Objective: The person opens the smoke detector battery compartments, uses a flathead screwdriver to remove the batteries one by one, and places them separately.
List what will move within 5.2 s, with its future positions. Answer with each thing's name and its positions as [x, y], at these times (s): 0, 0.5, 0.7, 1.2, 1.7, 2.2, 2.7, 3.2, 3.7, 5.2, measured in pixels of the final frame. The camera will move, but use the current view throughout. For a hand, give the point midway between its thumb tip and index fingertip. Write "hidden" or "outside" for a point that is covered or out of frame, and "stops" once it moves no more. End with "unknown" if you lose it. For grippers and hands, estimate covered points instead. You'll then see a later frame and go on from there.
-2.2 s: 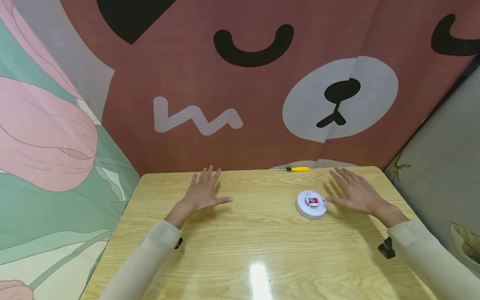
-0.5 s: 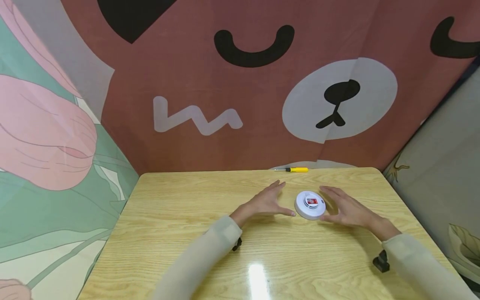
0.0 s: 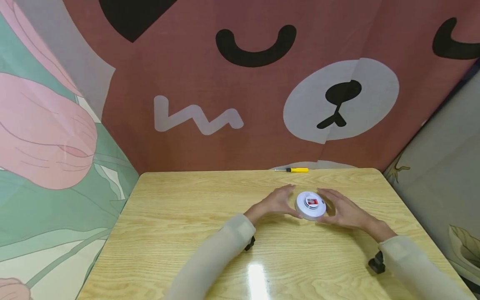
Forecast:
white round smoke detector: [311, 205] [311, 205] [311, 205] [309, 204] [303, 202] [290, 199] [275, 199] [264, 199] [262, 199] [259, 193]
left hand: [301, 201] [309, 208] [309, 206] [308, 205] [301, 201] [287, 197] [272, 198] [262, 199] [260, 201] [256, 196]
right hand: [319, 205] [316, 206] [315, 206] [314, 205] [308, 202] [294, 200] [281, 200] [270, 200] [266, 199] [267, 188]

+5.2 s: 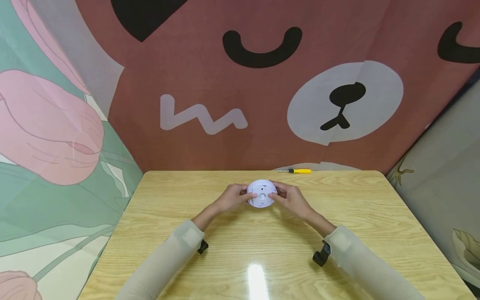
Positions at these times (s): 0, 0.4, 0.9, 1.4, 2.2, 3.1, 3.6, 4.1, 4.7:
white round smoke detector: [262, 193] [262, 195] [261, 199] stops
right hand: [270, 189] [270, 189] [270, 194] [269, 198] stops

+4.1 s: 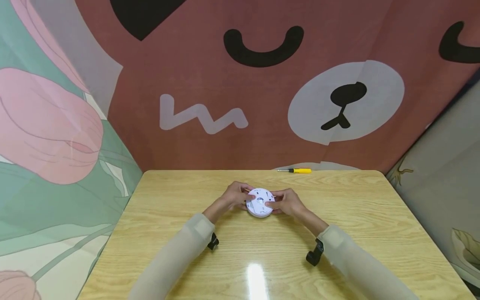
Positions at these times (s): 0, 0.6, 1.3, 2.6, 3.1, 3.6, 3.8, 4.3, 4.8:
white oval cover plate: [260, 201] [260, 200] [260, 199] [259, 198] [258, 197] [266, 192] [271, 190] [284, 190] [297, 191]
right hand: [269, 199] [268, 199] [268, 197] [261, 201] [261, 200] [269, 195] [274, 195] [288, 194] [302, 195]

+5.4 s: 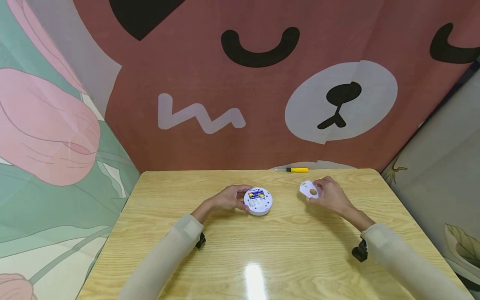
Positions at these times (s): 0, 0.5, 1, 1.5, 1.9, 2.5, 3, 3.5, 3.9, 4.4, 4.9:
white oval cover plate: [310, 189] [322, 190] [329, 193] [337, 197] [339, 198] [338, 198] [345, 199] stops
right hand: [314, 192] [325, 194] [333, 195] [339, 199] [342, 202] [340, 199] [332, 192] [322, 188] [314, 185] [305, 184] [298, 181]

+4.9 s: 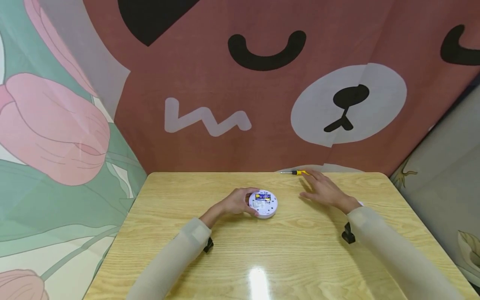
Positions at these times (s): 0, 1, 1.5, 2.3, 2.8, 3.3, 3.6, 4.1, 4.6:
yellow-handled screwdriver: [298, 172] [297, 174] [297, 175] [296, 181] stops

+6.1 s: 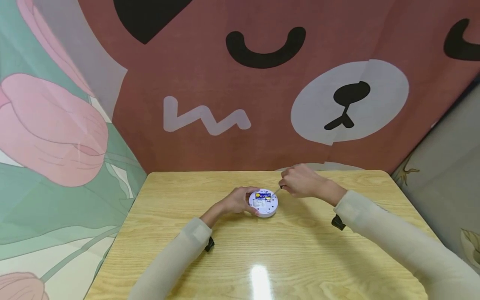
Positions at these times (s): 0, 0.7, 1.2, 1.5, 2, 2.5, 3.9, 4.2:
yellow-handled screwdriver: [283, 186] [279, 189] [280, 190] [282, 191] [286, 193] [288, 197] stops
right hand: [288, 188] [285, 190] [286, 191] [286, 193] [287, 194] [288, 197] stops

